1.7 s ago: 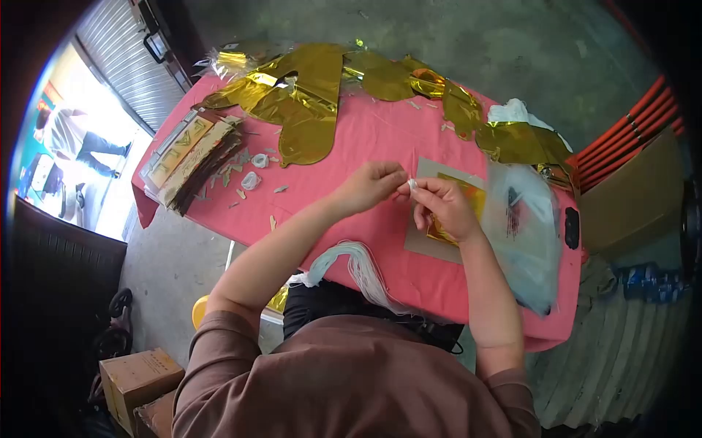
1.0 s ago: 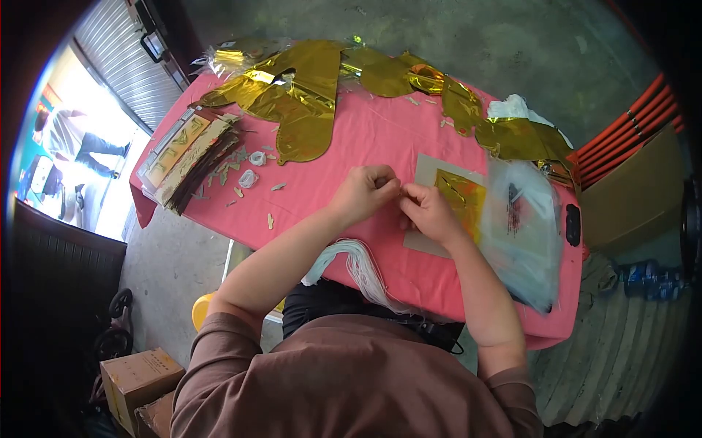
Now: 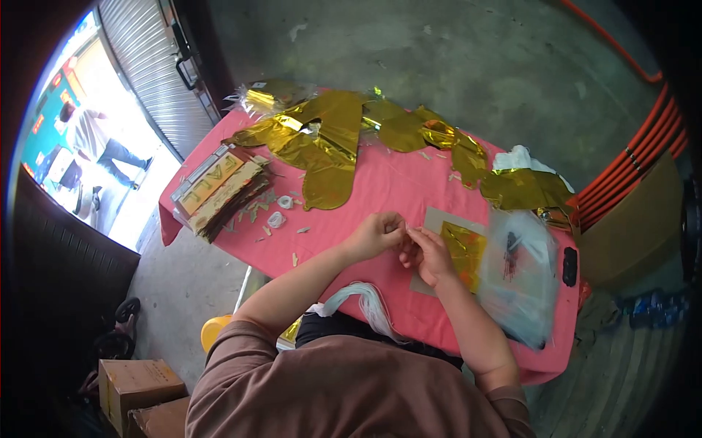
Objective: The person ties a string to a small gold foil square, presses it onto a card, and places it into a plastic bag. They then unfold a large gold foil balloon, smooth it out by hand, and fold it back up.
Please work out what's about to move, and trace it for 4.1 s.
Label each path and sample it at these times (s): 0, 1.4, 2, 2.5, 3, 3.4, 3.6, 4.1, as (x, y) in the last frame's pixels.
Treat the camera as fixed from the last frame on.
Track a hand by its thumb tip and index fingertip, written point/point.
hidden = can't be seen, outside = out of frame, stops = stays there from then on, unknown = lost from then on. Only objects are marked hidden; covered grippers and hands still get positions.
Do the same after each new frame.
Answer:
white string: (405, 229) (296, 211) stops
white string: hidden (409, 232) (406, 223) (406, 222) (410, 232) (389, 242) stops
left hand: (404, 231)/(404, 231) (400, 241)/(399, 244) (402, 217)/(401, 219) (385, 227)/(386, 225) (413, 234)/(411, 236) (388, 245)/(386, 241) stops
right hand: (411, 227)/(405, 233) (423, 222)/(426, 224) (417, 233)/(416, 243) (429, 223)/(428, 232) (418, 237)/(417, 241) (395, 254)/(398, 253) (396, 254)/(399, 253) (397, 250)/(401, 248)

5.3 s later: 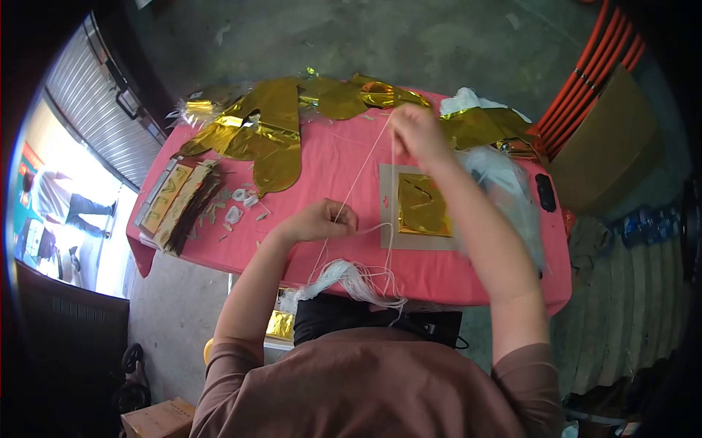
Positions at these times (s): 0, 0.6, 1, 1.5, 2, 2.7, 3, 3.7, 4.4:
white string: (367, 160) (398, 116) (394, 164) (385, 176) (403, 137) (380, 166) (378, 174) stops
left hand: (349, 234)/(353, 230) (390, 122)/(391, 134) (388, 161)/(385, 168) (381, 165)/(386, 184) (395, 153)/(397, 167) (368, 135)/(375, 153) (362, 150)/(368, 168) (377, 168)/(380, 183) (373, 177)/(379, 193)
right hand: (389, 119)/(388, 126) (409, 108)/(409, 112) (394, 169)/(396, 176) (388, 181)/(381, 187) (406, 145)/(388, 149) (387, 172)/(374, 179) (384, 175)/(370, 179) (384, 190)/(374, 198) (387, 181)/(377, 185)

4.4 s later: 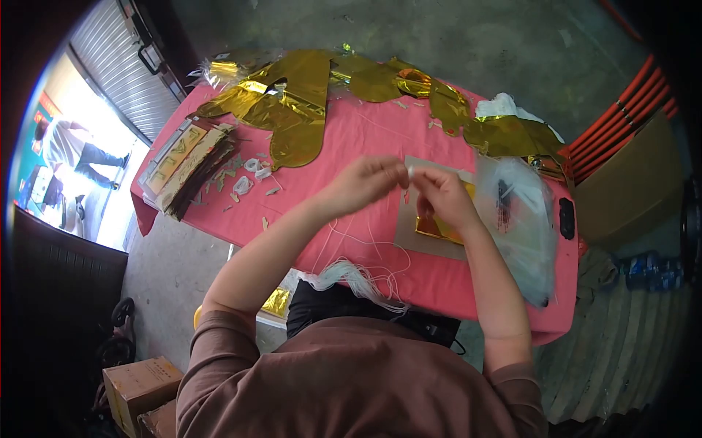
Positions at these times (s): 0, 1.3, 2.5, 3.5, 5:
white string: (409, 172) (396, 183) (245, 166) (253, 169) (253, 169)
white string: (364, 241) (364, 241) (351, 233) (392, 189) (397, 182)
left hand: (400, 171)/(403, 189) (387, 177)/(387, 179) (234, 174)/(236, 167) (393, 182)/(390, 192) (385, 161)/(388, 176)
right hand: (413, 177)/(401, 179) (398, 189)/(392, 198) (367, 236)/(373, 229) (394, 191)/(393, 191) (398, 187)/(386, 197)

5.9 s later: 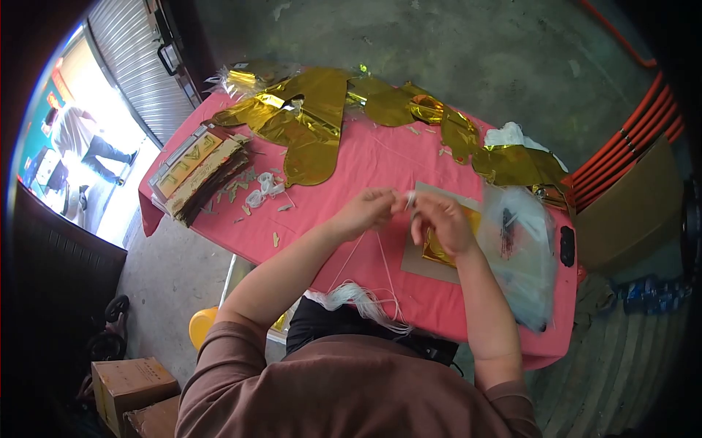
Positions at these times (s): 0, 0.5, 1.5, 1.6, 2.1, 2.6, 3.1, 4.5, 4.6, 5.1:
white string: (410, 198) (404, 211) (407, 196) (405, 202) (405, 214) (400, 217) (397, 219) (393, 216) (393, 231) (402, 254)
left hand: (399, 194)/(400, 208) (396, 189)/(399, 204) (404, 200)/(406, 208) (400, 206)/(398, 212) (400, 217)/(400, 214) (399, 217)/(397, 218) (393, 221)/(393, 217) (385, 223)/(385, 220) (382, 235)/(384, 230) (391, 253)/(407, 246)
right hand: (420, 197)/(404, 203) (413, 206)/(398, 205) (414, 196)/(404, 189) (407, 209)/(399, 207) (411, 207)/(408, 224) (403, 203)/(402, 218) (402, 205)/(401, 218) (439, 200)/(445, 190) (460, 211)/(463, 200) (480, 236)/(482, 224)

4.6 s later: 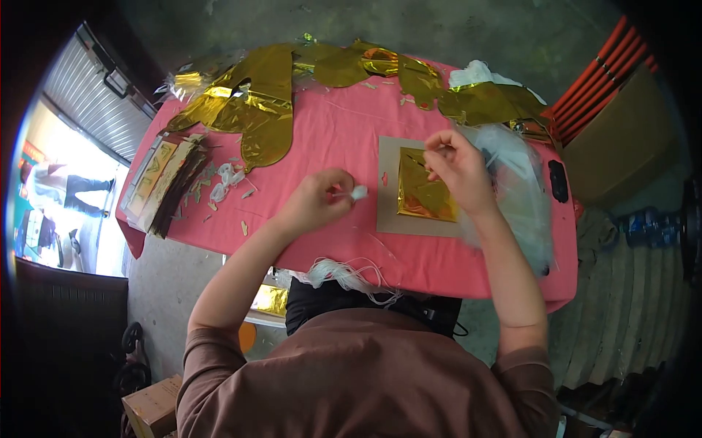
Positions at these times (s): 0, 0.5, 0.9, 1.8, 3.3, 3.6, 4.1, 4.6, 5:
white string: (359, 193) (375, 215) (356, 215) (335, 218) (354, 163) hidden hidden hidden hidden
folded gold foil square: (427, 185) (428, 184) (413, 184) (389, 184) stops
grey cardboard backing card: (420, 187) (420, 188) (406, 187) (385, 190) stops
left hand: (348, 199)/(349, 193) (362, 216)/(378, 205) (343, 214)/(358, 204) (322, 217)/(335, 209) (358, 169)/(360, 160) (372, 172)/(374, 167) (370, 189)/(377, 162) (362, 206)/(369, 174) (385, 205)/(389, 167)
right hand: (426, 158)/(427, 145) (457, 181)/(457, 168) (455, 184)/(457, 170) (407, 195)/(409, 161) unknown

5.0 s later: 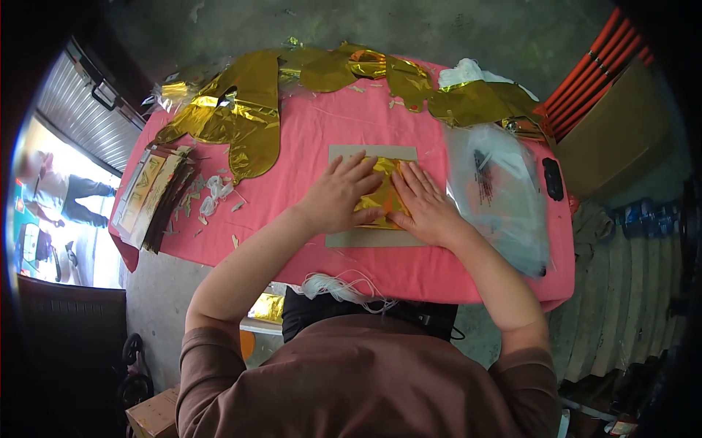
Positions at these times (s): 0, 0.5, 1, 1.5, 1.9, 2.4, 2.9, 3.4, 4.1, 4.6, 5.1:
clear plastic bag with printed text: (491, 191) (491, 191) (491, 191) (491, 191) (491, 191) (491, 191) (493, 194) (489, 185) (264, 207) (263, 214) (261, 204)
right hand: (394, 213)/(399, 171) (446, 154)/(423, 149) (425, 230)/(426, 203) (432, 225)/(427, 207) (393, 197)/(395, 166) (381, 207)/(388, 170) (382, 205)/(385, 167) (382, 212)/(389, 187) unknown

